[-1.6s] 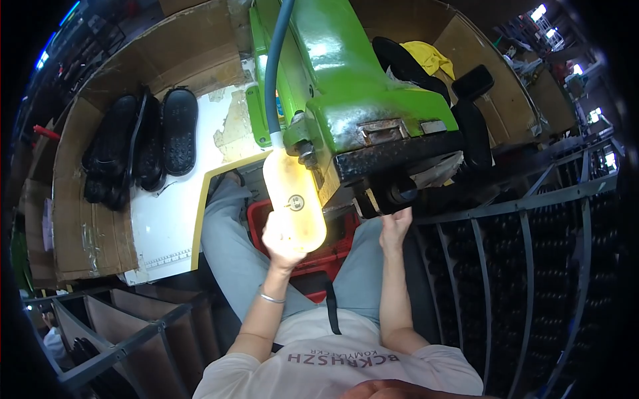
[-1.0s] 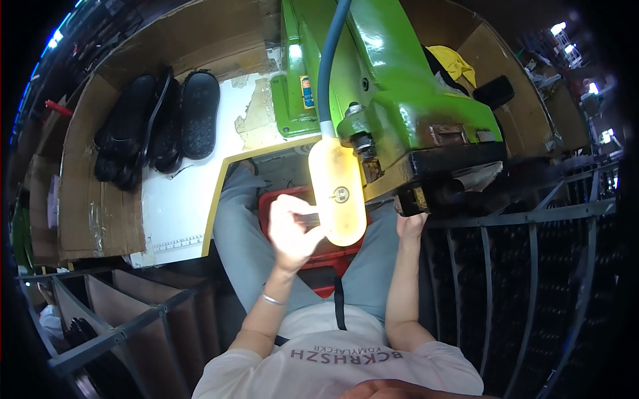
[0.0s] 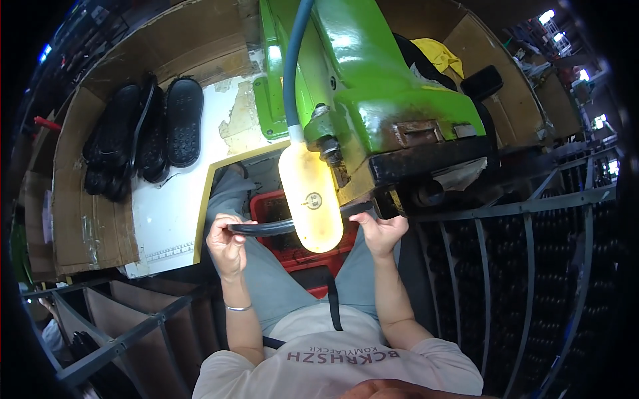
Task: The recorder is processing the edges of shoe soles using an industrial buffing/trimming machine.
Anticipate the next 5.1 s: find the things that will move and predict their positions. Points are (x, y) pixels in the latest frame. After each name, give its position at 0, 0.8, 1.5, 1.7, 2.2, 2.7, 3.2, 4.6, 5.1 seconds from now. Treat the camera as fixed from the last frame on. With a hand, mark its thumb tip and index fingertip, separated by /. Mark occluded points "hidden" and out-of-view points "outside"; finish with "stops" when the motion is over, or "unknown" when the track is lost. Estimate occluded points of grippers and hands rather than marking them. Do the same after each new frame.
black rubber shoe sole: (298, 223) (328, 211) (326, 210) (290, 222) (328, 216) (337, 210) (315, 220) hidden hidden
black rubber shoe sole: (184, 122) (184, 122) (184, 122) (184, 122) (184, 122) (184, 122) (184, 122) (344, 212) (302, 217)
left hand: (245, 235)/(236, 225) (334, 213)/(325, 201) (262, 233)/(246, 210) (250, 247)/(233, 222) (339, 235)/(325, 213) (350, 229)/(329, 206) (316, 233)/(298, 220) (310, 246)/(299, 214) (266, 246)/(251, 229)
right hand: (350, 215)/(383, 184) (354, 199)/(359, 185) (358, 211)/(393, 188) (333, 218)/(355, 189) (343, 226)/(351, 195) (355, 219)/(363, 184) (330, 236)/(347, 204) (409, 210)/(427, 173) (360, 199)/(382, 175)

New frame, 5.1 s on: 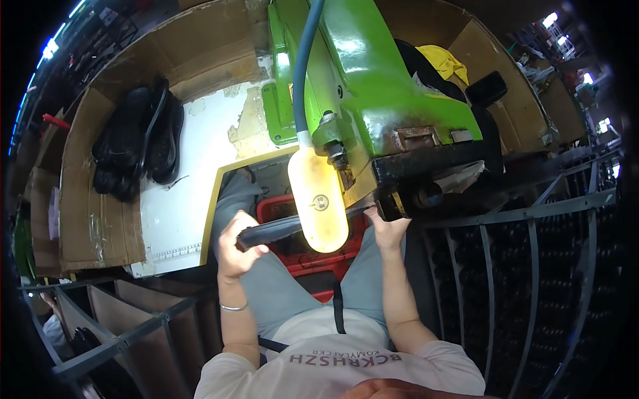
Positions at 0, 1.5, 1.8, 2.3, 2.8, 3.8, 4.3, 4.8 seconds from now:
black rubber shoe sole: (308, 221) (354, 212) (306, 227) (313, 220) (339, 215) (363, 215) (352, 252) (502, 147)
left hand: (272, 249)/(258, 232) (302, 226)/(286, 213) (251, 241)/(237, 231) (322, 228)/(310, 212) (347, 228)/(331, 212) (319, 235)/(300, 215) (327, 273)/(336, 267) (169, 156)/(161, 149)
right hand: (365, 204)/(387, 181) (401, 205)/(429, 183) (359, 219)/(389, 191) (331, 225)/(356, 202) (322, 229)/(321, 215) (407, 206)/(424, 194) (366, 257)/(369, 225) (507, 161)/(512, 148)

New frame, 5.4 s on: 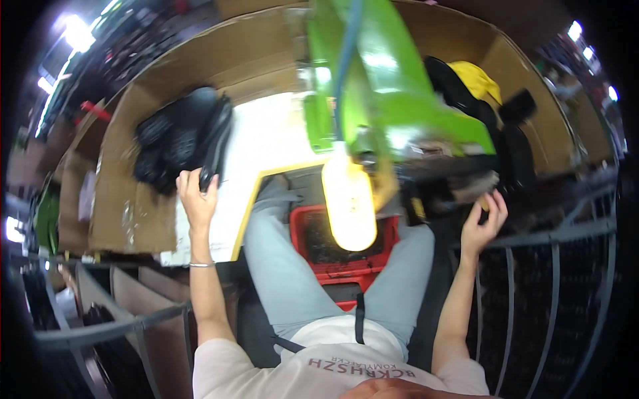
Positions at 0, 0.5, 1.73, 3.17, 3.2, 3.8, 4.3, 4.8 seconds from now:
black rubber shoe sole: (216, 142) (363, 240) (364, 222) (327, 232) (329, 232) (358, 222) (392, 222) (349, 244)
left hand: (213, 183)/(203, 173) (327, 269)/(320, 243) (361, 230)/(357, 218) (281, 251)/(272, 238) (287, 250)/(279, 238) (371, 233)/(355, 218) (345, 239)/(329, 218) (339, 273)/(328, 263)
right hand: (482, 203)/(486, 195) (421, 230)/(440, 195) (366, 228)/(390, 211) (369, 233)/(393, 211) (364, 233)/(388, 211) (378, 231)/(384, 216) (429, 220)/(455, 205) (374, 263)/(386, 233)

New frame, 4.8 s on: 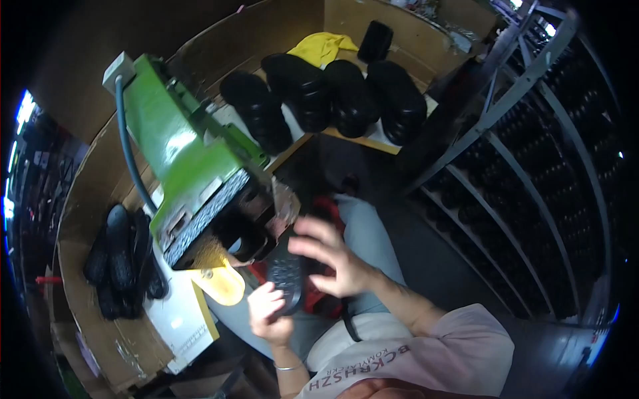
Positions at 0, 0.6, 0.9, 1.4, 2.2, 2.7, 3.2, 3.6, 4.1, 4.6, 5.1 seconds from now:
black rubber shoe sole: (286, 271) (357, 86) (349, 84) (349, 84) (349, 84) (349, 84) (352, 79) (337, 81) stops
black rubber shoe sole: (141, 254) (141, 254) (140, 259) (139, 264) (149, 285) (186, 325) (247, 301) (266, 292) (291, 242) (274, 258) (268, 268)
left hand: (292, 300)/(276, 299) (301, 276)/(298, 274) (211, 296)/(209, 295) (153, 280)/(144, 279) (167, 329)/(157, 328) (176, 374)/(166, 373) (235, 339)/(219, 340) (257, 329)/(237, 328) (268, 279)/(248, 269) (255, 290)/(234, 279) (264, 290)/(249, 285)
right hand: (313, 276)/(301, 247) (364, 117)/(375, 106) (353, 109)/(357, 99) (390, 96)/(383, 90) (336, 217)/(335, 210) (371, 133)/(373, 104) (354, 114)/(355, 84) (352, 147)/(354, 120) (330, 215)/(339, 172) (320, 216)/(334, 183) (282, 255)/(292, 226)

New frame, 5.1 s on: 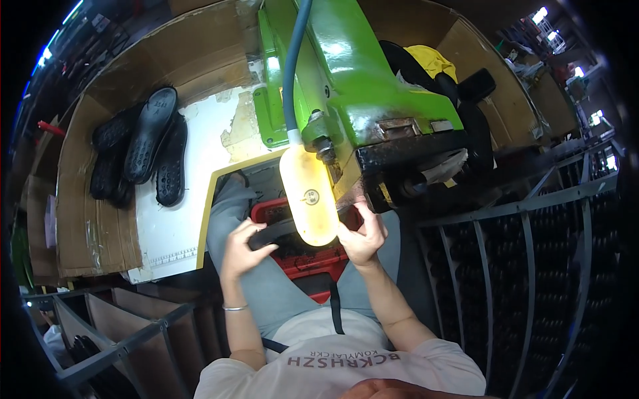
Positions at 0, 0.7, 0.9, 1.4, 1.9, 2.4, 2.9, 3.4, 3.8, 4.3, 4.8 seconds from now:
black rubber shoe sole: (300, 225) (330, 218) (339, 215) (320, 223) (317, 221) (350, 210) (343, 213) (285, 237) (318, 249) (197, 148) (201, 143)
black rubber shoe sole: (172, 160) (172, 160) (172, 160) (172, 160) (172, 160) (172, 160) (172, 160) (172, 160) (172, 160) (172, 160) (181, 195)
left hand: (276, 245)/(264, 233) (336, 223)/(324, 214) (333, 224)/(316, 214) (258, 242)/(241, 234) (302, 230)/(292, 217) (340, 220)/(327, 203) (296, 245)/(275, 217) (257, 285)/(233, 275) (302, 292)/(305, 290) (218, 199)/(216, 186) (208, 243)/(179, 227)
right hand: (323, 220)/(353, 198) (356, 222)/(350, 209) (378, 211)/(387, 196) (365, 217)/(390, 184) (325, 225)/(349, 197) (364, 213)/(370, 198) (381, 200)/(406, 171) (321, 229)/(342, 198) (337, 250)/(328, 236) (306, 258)/(299, 249) (221, 196)/(214, 169)

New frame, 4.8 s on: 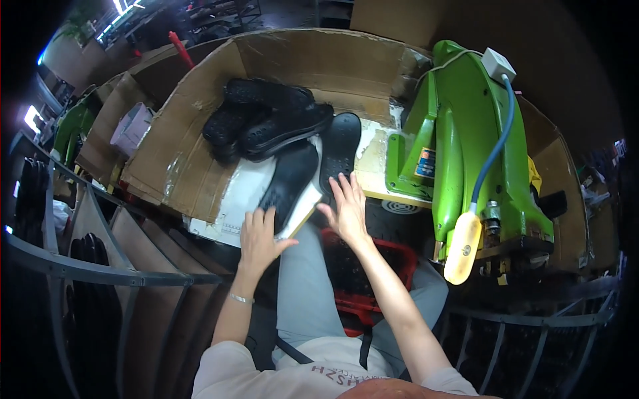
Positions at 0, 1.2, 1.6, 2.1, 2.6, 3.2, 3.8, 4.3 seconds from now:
black rubber shoe sole: (288, 186) (422, 265) (381, 258) (404, 264) (414, 265) (402, 267) (409, 265) (419, 266)
left hand: (290, 240)/(272, 211) (396, 280)/(387, 258) (343, 264)/(331, 246) (394, 264)/(396, 253) (409, 269)/(402, 259) (350, 262)/(339, 246) (404, 269)/(401, 249) (416, 277)/(404, 258)
right hand: (324, 206)/(332, 182) (451, 270)/(479, 256) (413, 265)/(447, 253) (408, 264)/(433, 252) (441, 274)/(455, 268) (438, 279)/(467, 264) (411, 271)/(437, 257) (447, 272)/(458, 270)

